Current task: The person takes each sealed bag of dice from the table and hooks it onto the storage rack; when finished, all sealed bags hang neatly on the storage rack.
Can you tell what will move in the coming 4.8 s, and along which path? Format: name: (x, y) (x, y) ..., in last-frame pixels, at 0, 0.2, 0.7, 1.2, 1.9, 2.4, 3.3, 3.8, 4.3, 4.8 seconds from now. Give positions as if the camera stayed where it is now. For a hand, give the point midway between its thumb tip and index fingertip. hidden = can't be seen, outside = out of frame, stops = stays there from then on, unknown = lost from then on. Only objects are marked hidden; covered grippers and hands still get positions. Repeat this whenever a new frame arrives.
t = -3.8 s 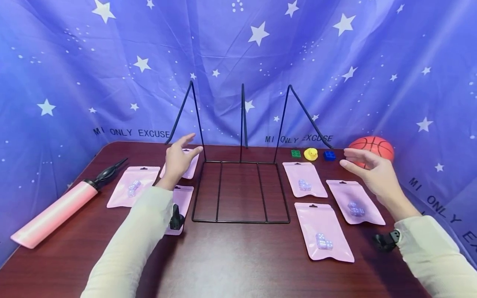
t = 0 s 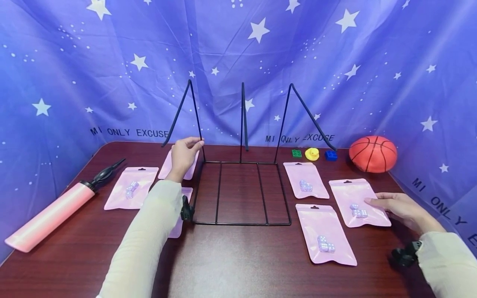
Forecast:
pink sealed bag of dice: (359, 203) (360, 203) (363, 201) (360, 193) (354, 178) (339, 188) (317, 172) (309, 163) (306, 145) (302, 135)

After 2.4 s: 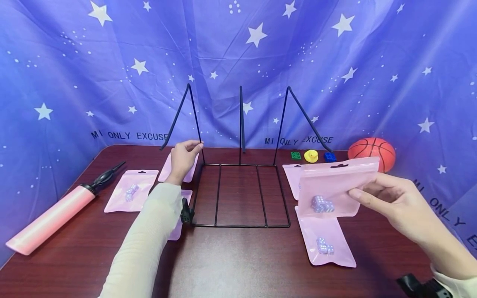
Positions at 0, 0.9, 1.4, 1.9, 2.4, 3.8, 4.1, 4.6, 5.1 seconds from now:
pink sealed bag of dice: (335, 189) (314, 173) (306, 164) (303, 147) (299, 137) (289, 118) (289, 118) (288, 118) (291, 115)
right hand: (356, 191) (333, 177) (327, 166) (323, 152) (316, 140) (304, 119) (305, 118) (303, 118) (309, 121)

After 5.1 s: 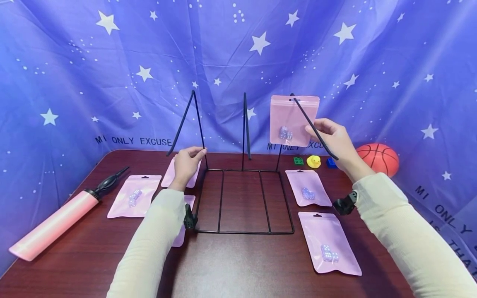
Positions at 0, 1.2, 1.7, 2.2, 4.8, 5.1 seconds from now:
pink sealed bag of dice: (329, 243) (329, 243) (329, 243) (329, 243) (336, 236) (341, 229)
right hand: (312, 126) (348, 175) (352, 203) (348, 224) (350, 228) (360, 226)

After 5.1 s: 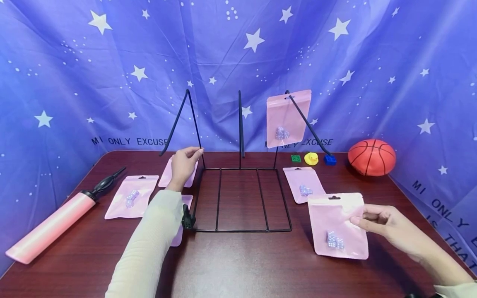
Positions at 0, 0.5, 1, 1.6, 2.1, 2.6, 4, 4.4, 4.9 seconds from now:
pink sealed bag of dice: (338, 226) (344, 207) (335, 190) (326, 177) (318, 168) (311, 157) (293, 131) (289, 127) (288, 123)
right hand: (357, 222) (367, 204) (360, 188) (349, 176) (338, 165) (329, 155) (308, 127) (305, 121) (304, 117)

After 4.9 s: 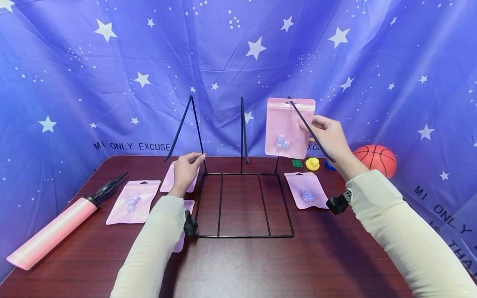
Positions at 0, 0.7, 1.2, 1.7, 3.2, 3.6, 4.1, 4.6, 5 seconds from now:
right hand: (305, 122) (308, 124) (316, 131) (325, 147) (324, 180) (321, 181) (319, 184) (322, 186) (323, 184)

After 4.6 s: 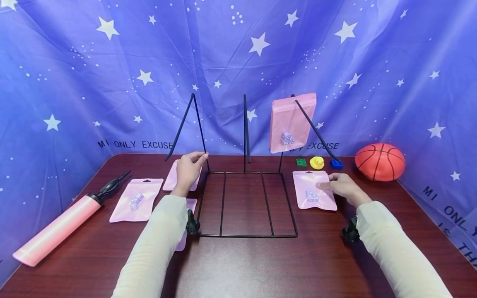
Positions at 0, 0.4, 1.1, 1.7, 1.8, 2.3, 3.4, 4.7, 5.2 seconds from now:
pink sealed bag of dice: (314, 190) (315, 190) (319, 191) (319, 190) (320, 190) (323, 188) (331, 182) (336, 203) (336, 207)
right hand: (326, 185) (328, 184) (329, 184) (329, 182) (330, 182) (334, 180) (348, 176) (357, 198) (360, 202)

